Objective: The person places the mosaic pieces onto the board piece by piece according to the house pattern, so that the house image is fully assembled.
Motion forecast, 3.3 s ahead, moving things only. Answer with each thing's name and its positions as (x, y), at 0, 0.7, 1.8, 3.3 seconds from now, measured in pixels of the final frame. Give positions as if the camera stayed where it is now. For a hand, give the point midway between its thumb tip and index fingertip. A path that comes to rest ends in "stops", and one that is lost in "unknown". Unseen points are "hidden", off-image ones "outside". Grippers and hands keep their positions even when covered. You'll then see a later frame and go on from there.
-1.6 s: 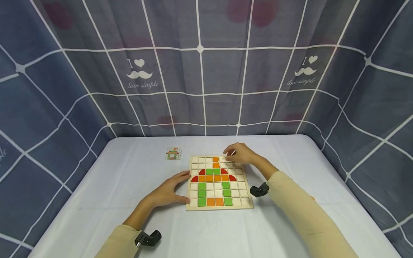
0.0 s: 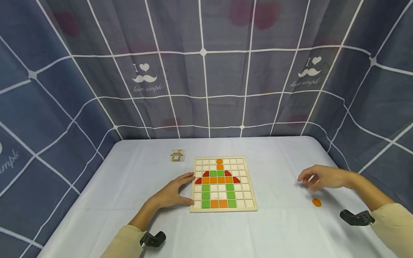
round orange mosaic piece: (317, 202) (314, 199) (262, 168) (226, 161)
right hand: (306, 189) (316, 204) (262, 170) (226, 161)

